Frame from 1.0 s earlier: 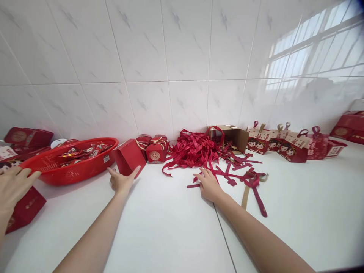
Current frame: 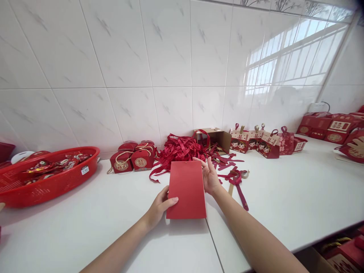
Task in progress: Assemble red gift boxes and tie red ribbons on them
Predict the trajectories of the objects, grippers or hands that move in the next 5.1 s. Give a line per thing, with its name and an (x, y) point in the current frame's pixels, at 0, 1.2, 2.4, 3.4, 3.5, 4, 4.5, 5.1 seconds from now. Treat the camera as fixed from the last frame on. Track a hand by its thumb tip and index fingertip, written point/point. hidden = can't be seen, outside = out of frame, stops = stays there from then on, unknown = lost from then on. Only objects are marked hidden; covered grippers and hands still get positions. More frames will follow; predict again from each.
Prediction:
plain red wedge-shaped gift box: (187, 190) (164, 180) (161, 180) (153, 171) (148, 168) (172, 161) (178, 162) (187, 163)
gold handle strap: (245, 174) (245, 174) (245, 174) (252, 133) (235, 110) (177, 142) (171, 151) (179, 148)
left hand: (178, 196)/(182, 188) (165, 189)/(168, 190) (166, 199)/(178, 190) (155, 153)/(158, 151) (148, 141)/(145, 142) (168, 132)/(165, 132) (171, 140)/(173, 135) (183, 142)/(179, 131)
right hand: (206, 157)/(194, 158) (181, 183)/(179, 182) (261, 169)/(255, 163) (264, 133)/(264, 133) (253, 118)/(258, 110) (203, 141)/(195, 141) (196, 138)/(188, 143) (191, 132)/(198, 125)

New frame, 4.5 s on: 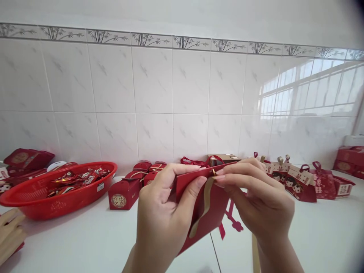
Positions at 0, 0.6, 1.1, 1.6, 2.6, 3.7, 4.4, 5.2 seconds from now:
plain red wedge-shaped gift box: (204, 205) (211, 204) (227, 191) (217, 201) (222, 194) (217, 194) (213, 194) (197, 206)
gold handle strap: (206, 201) (211, 195) (209, 168) (201, 198) (208, 193) (205, 226) (204, 218) (199, 183)
left hand: (199, 178)/(202, 174) (210, 181)/(206, 167) (187, 170)/(178, 179) (209, 174)/(204, 176) (203, 180)/(218, 175) (212, 212)/(229, 215) (214, 206)/(213, 188) (201, 187)/(199, 182)
right hand: (224, 178)/(218, 186) (218, 169)/(225, 162) (229, 164)/(238, 162) (213, 188)/(224, 184) (221, 186)/(230, 189) (231, 208)/(260, 218) (232, 210)/(262, 225) (208, 192)/(202, 190)

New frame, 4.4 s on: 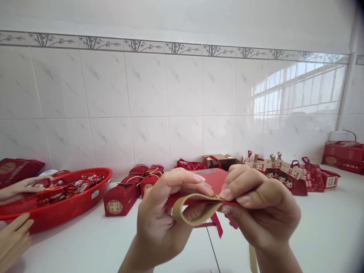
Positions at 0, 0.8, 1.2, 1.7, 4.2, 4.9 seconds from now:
plain red wedge-shaped gift box: (205, 190) (190, 202) (189, 199) (195, 208) (291, 184) (291, 184)
gold handle strap: (193, 209) (191, 181) (190, 177) (189, 171) hidden hidden
left hand: (205, 201)/(202, 183) (194, 185)/(193, 180) (194, 183)/(191, 174) (194, 176)/(196, 171) (146, 158)/(135, 152) (161, 191)/(147, 186)
right hand: (221, 202)/(245, 213) (201, 190)/(196, 188) (202, 185)/(202, 186) (202, 178)/(201, 179) outside (211, 256)/(214, 252)

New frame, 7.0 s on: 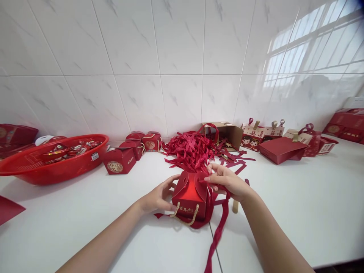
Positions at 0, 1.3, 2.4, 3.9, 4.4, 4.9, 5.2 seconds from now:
long red ribbon: (220, 224) (217, 224) (275, 146) (188, 177) (189, 178) (184, 173) (179, 173)
left hand: (177, 212)/(184, 176) (176, 212)/(185, 178) (174, 204)/(182, 173) (174, 178)/(166, 184) (164, 173)/(165, 171) (156, 159)/(151, 162) (140, 143)/(138, 145)
right hand: (204, 179)/(211, 174) (206, 181)/(209, 178) (257, 127)/(247, 116) (180, 170)/(177, 164) (180, 169)/(176, 165) (190, 164)/(186, 157) (210, 176)/(211, 175)

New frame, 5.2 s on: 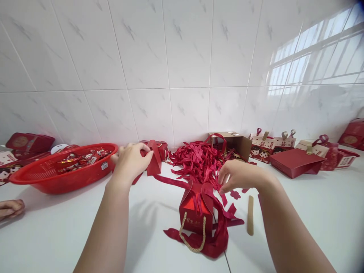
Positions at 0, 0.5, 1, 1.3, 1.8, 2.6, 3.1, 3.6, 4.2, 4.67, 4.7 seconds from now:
long red ribbon: (191, 187) (199, 190) (197, 204) (198, 208) (196, 204) (195, 202) (195, 202) (197, 202) (198, 204) (197, 198) (197, 198)
left hand: (153, 154)/(150, 156) (192, 186)/(185, 193) (172, 200)/(155, 210) (166, 208)/(147, 214) (163, 202)/(143, 211) (165, 203)/(146, 213) (164, 201)/(143, 211) (165, 208)/(158, 213) (166, 245)/(169, 246) (168, 234)/(168, 215) (167, 229)/(165, 208)
right hand: (224, 192)/(225, 191) (211, 191)/(221, 201) (230, 194)/(245, 203) (235, 201)/(252, 210) (238, 198)/(258, 211) (229, 192)/(231, 207) (236, 200)/(242, 206) (228, 215)/(232, 221) (223, 223)/(220, 230) (225, 218)/(223, 201) (226, 215)/(225, 198)

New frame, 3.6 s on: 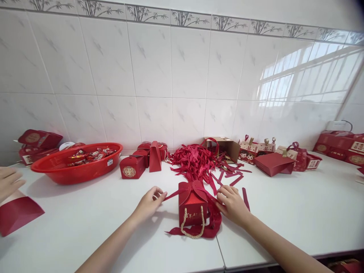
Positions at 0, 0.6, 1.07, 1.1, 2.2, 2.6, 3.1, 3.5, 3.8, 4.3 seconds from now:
left hand: (168, 192)/(162, 197) (169, 217)/(171, 219) (170, 211)/(170, 199) (169, 207)/(168, 194) (157, 193)/(159, 191) (153, 191)/(157, 186) (164, 152)/(167, 151) (184, 138)/(183, 142) (182, 130)/(181, 134) (184, 131)/(181, 134)
right hand: (217, 198)/(220, 202) (213, 203)/(210, 210) (214, 200)/(214, 190) (215, 198)/(215, 188) (219, 187)/(223, 185) (219, 187)/(223, 190) (221, 156)/(219, 163) (205, 141)/(202, 144) (206, 138)/(204, 143) (207, 133)/(204, 140)

